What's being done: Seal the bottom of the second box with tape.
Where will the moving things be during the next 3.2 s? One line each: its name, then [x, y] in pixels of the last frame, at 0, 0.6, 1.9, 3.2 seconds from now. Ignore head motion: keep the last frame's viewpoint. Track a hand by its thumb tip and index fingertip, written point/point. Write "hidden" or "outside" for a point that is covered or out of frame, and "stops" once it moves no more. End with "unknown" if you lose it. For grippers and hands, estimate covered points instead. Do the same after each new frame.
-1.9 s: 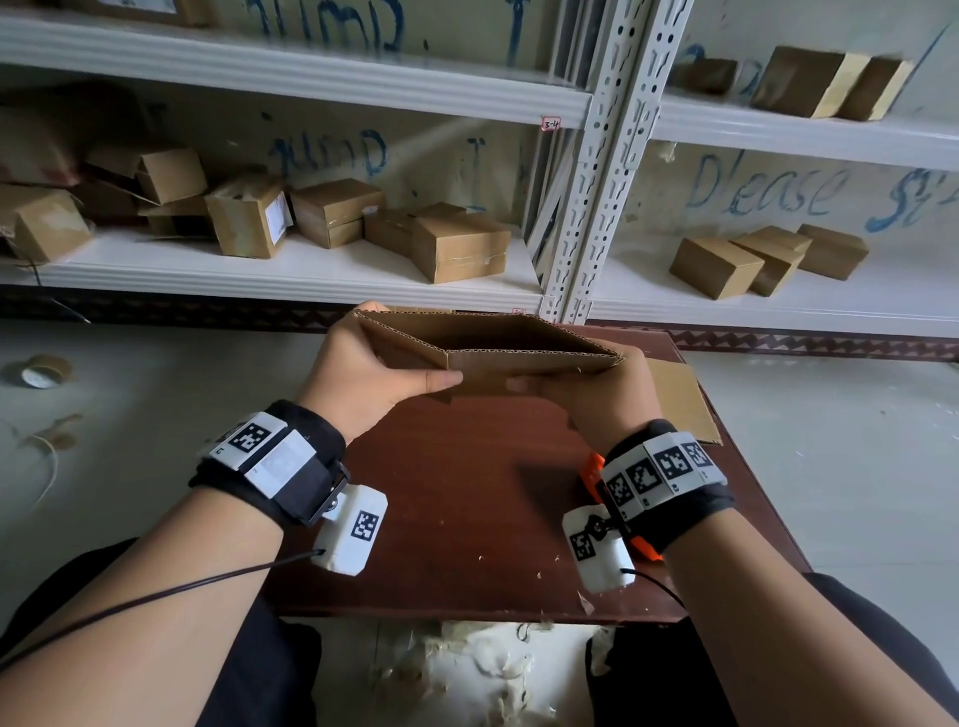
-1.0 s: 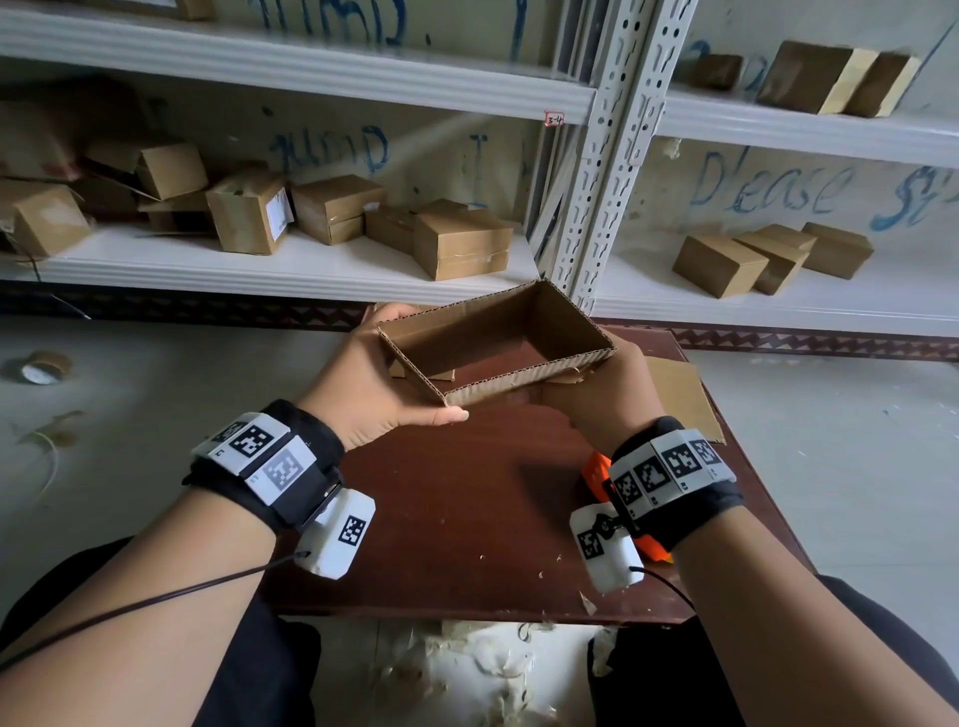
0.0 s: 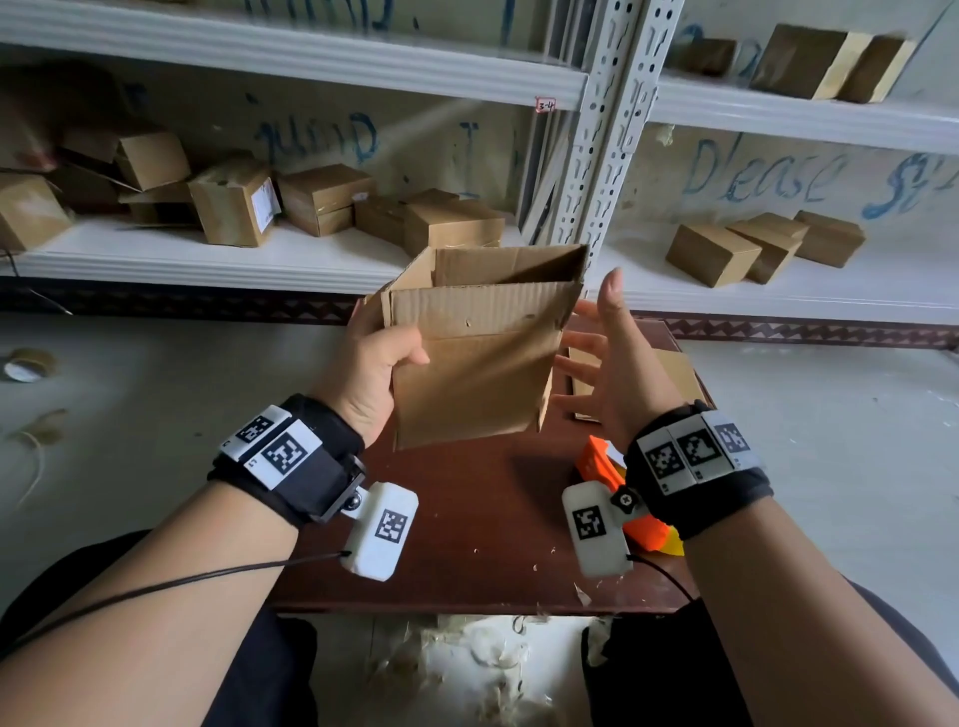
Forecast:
small brown cardboard box: [479, 345] [486, 342] [519, 327] [494, 335]
left hand: [425, 356]/[431, 332] [427, 346]/[425, 337] [475, 330]/[472, 278] [382, 267]/[435, 300]
right hand: [611, 268]/[555, 298] [623, 284]/[542, 323] [613, 282]/[567, 284] [571, 285]/[539, 277]

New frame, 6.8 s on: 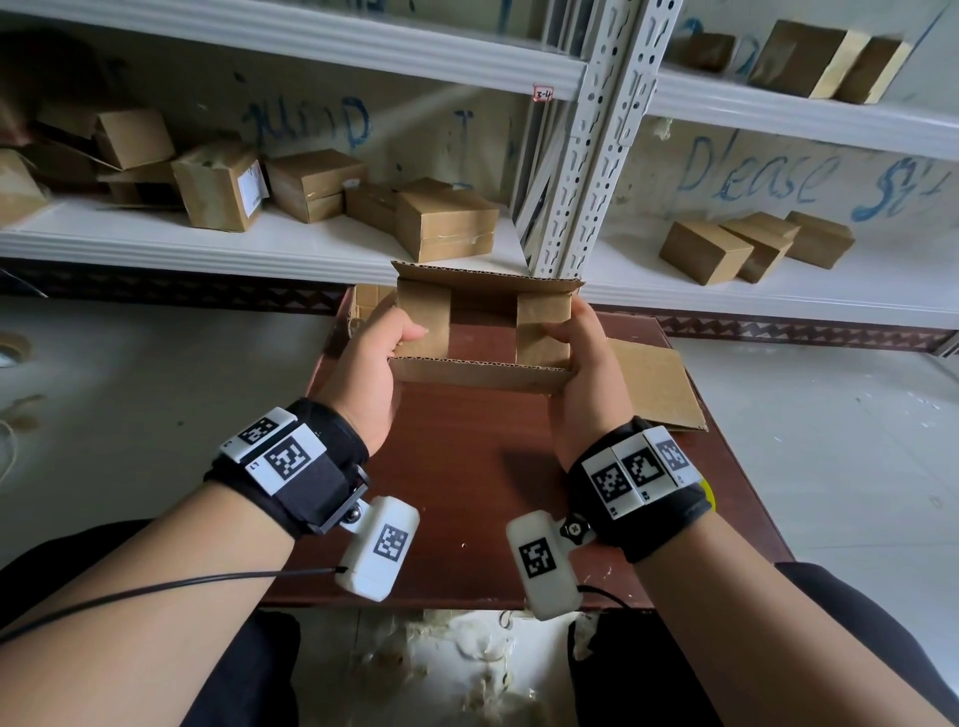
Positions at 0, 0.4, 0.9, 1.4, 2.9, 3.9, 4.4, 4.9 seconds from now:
small brown cardboard box: [482, 330] [486, 328] [481, 330] [480, 330] [504, 344] [465, 343] [491, 349] [468, 365]
left hand: [424, 322]/[414, 332] [430, 322]/[402, 335] [422, 331]/[381, 333] [436, 336]/[424, 320] [497, 331]/[471, 318] [376, 265]/[400, 264] [415, 292]/[431, 274] [387, 298]/[419, 288]
right hand: [549, 316]/[534, 291] [554, 323]/[532, 297] [555, 321]/[528, 293] [546, 338]/[527, 300] [585, 314]/[549, 317] [539, 298]/[519, 307] [554, 291]/[534, 309] [520, 339]/[496, 363]

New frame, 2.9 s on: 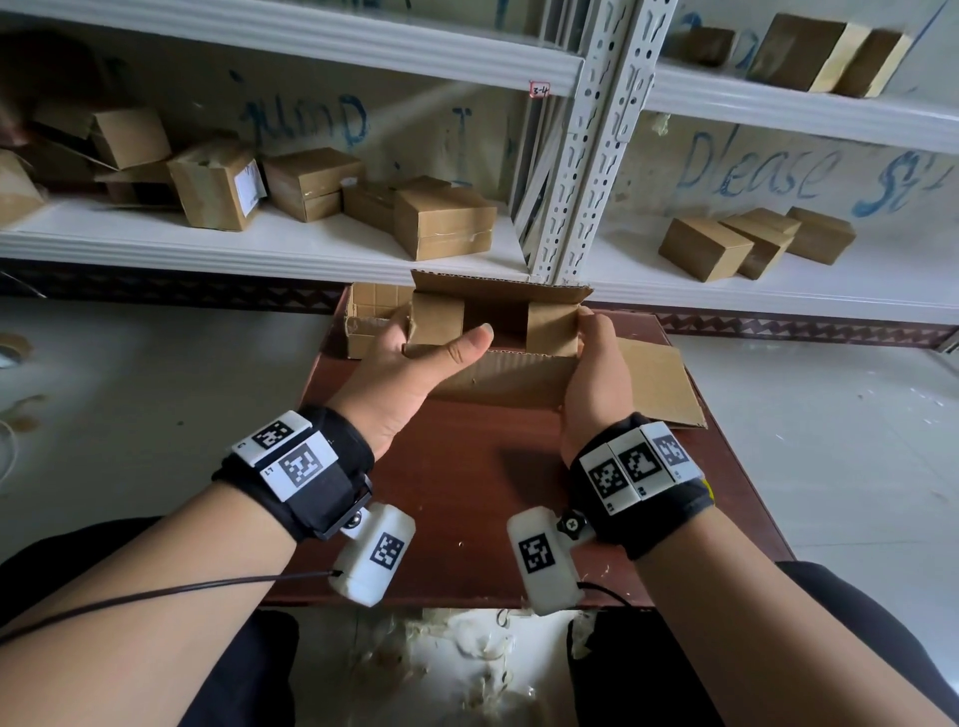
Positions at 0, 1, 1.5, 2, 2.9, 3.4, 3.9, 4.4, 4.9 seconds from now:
small brown cardboard box: [498, 342] [459, 341] [485, 347] [462, 363] [460, 360] [465, 381] [462, 435] [467, 444] [464, 442]
left hand: [489, 328]/[465, 316] [368, 262]/[393, 261] [407, 290]/[424, 271] [380, 296]/[413, 285] [383, 287]/[399, 271] [445, 317]/[411, 295] [447, 376]/[417, 360] [460, 394]/[425, 405] [449, 399]/[404, 388]
right hand: [580, 311]/[545, 314] [532, 295]/[514, 305] [547, 288]/[529, 307] [515, 336]/[492, 361] [492, 341]/[517, 312] [497, 342]/[509, 347] [485, 383]/[503, 389] [486, 400]/[520, 381] [477, 418]/[530, 394]

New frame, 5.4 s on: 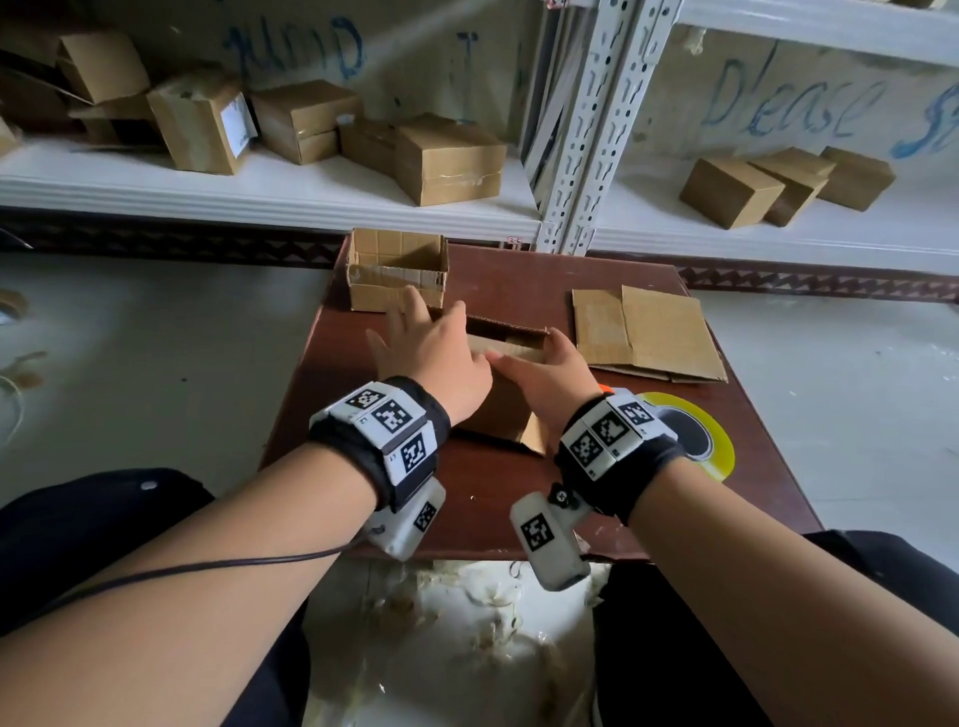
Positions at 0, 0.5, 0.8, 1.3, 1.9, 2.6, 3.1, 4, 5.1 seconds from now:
small brown cardboard box: [498, 382] [445, 396] stops
orange tape dispenser with yellow roll: [679, 432] [679, 432] [679, 432] [684, 439] [682, 391] [564, 489] [479, 453] [476, 472] [512, 455]
left hand: [476, 349]/[459, 304] [534, 308]/[541, 298] [579, 357]/[587, 354] [613, 412]/[609, 409] [612, 380]/[608, 383] [477, 279]/[502, 311] [382, 261]/[438, 312] [457, 326]/[452, 329] [433, 332]/[427, 329]
right hand: [481, 349]/[541, 328] [555, 307]/[568, 329] [585, 367]/[602, 365] [619, 446]/[648, 420] [677, 324]/[658, 338] [537, 288]/[529, 321] [474, 308]/[484, 363] [481, 359]/[498, 395] [501, 402]/[506, 374]

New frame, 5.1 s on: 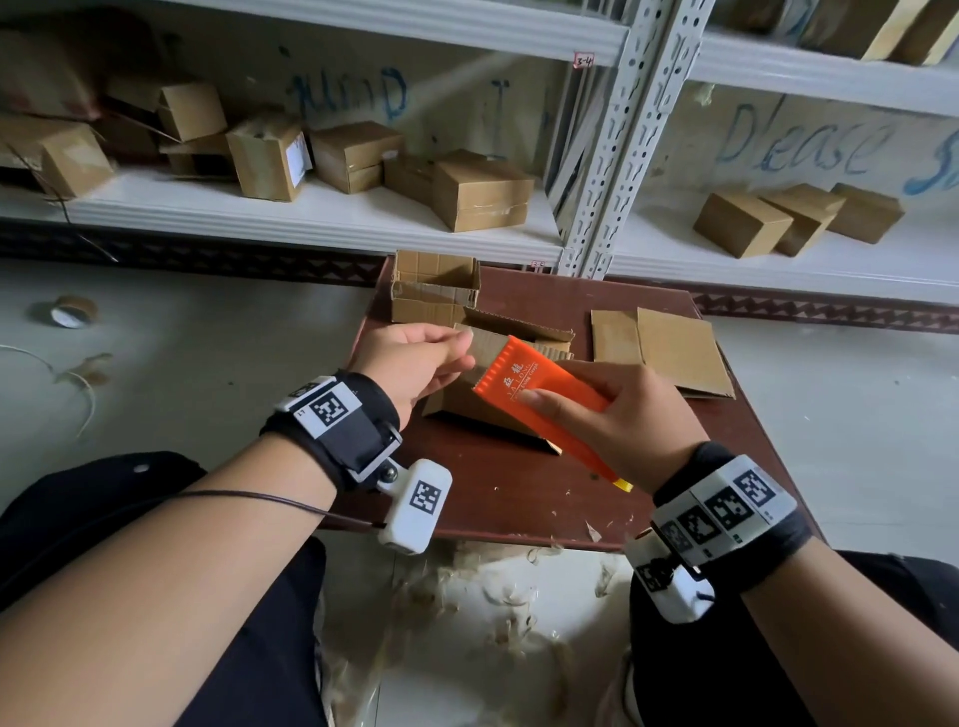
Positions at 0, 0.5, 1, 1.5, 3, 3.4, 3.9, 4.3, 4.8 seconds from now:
orange tape dispenser with yellow roll: [547, 405] [542, 411] [581, 426] [642, 443] [679, 437] stops
strip of clear tape: [482, 354] [467, 359] [456, 358] [456, 351] [550, 318] [495, 334] [483, 288] [490, 285] [482, 297]
left hand: [471, 338]/[466, 335] [452, 336]/[452, 333] [388, 298]/[386, 290] [341, 264]/[334, 262] [539, 269]/[543, 276] [453, 218]/[472, 220] [448, 216]/[465, 218] [421, 205]/[434, 206] [359, 208]/[361, 204]
right hand: [530, 390]/[534, 371] [520, 405]/[525, 369] [571, 426]/[570, 379] [623, 441]/[623, 401] [606, 325]/[590, 314] [504, 367]/[509, 345] [456, 403]/[471, 311] [494, 361]/[512, 370] [583, 350]/[597, 349]

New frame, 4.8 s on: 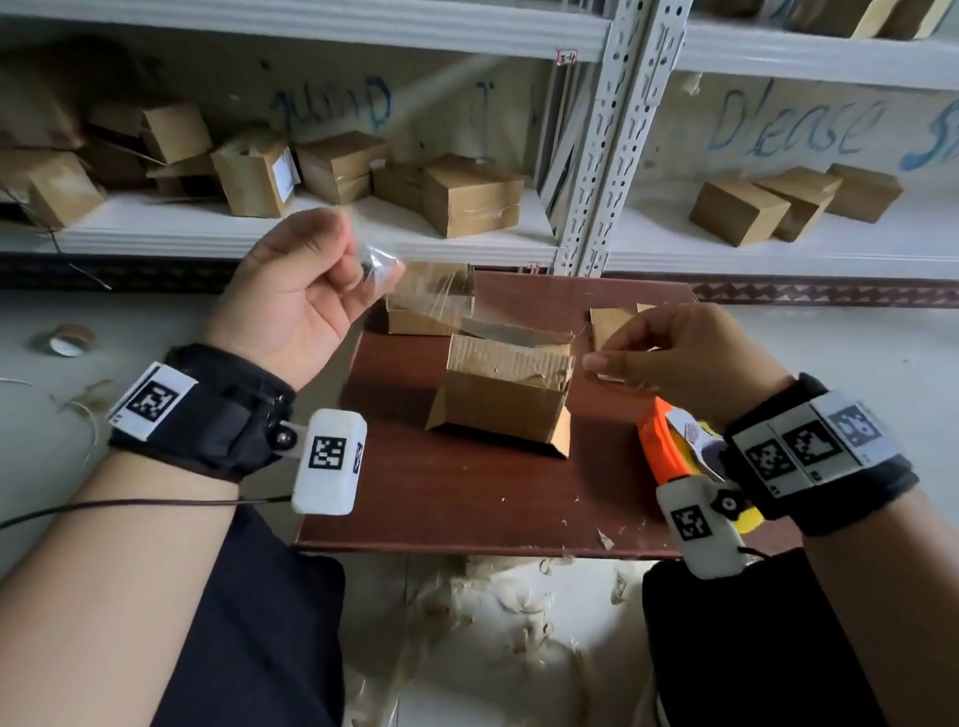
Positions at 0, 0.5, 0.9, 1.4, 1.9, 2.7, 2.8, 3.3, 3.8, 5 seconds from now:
small brown cardboard box: [505, 387] [505, 387] [505, 387] [505, 387] [521, 376] [516, 381] [516, 382] [517, 382] [516, 387] [510, 387]
strip of clear tape: [477, 312] [487, 287] [502, 276] [538, 273] [541, 305] [514, 340] [512, 340] [502, 335] [492, 343] [505, 362]
left hand: [344, 229]/[346, 226] [358, 213]/[353, 212] [367, 221]/[372, 242] [441, 249]/[447, 248] [454, 305]/[460, 315] [445, 322]/[450, 320] [446, 321]/[448, 321] [435, 307]/[432, 312] [411, 307]/[422, 327] unknown
right hand: [584, 360]/[598, 357] [598, 304]/[611, 297] [611, 268]/[626, 287] [642, 261]/[648, 272] [628, 288]/[634, 296] [570, 327]/[582, 336] [567, 329]/[581, 341] [564, 332]/[573, 338] [566, 341]/[565, 341] [562, 336]/[577, 349]

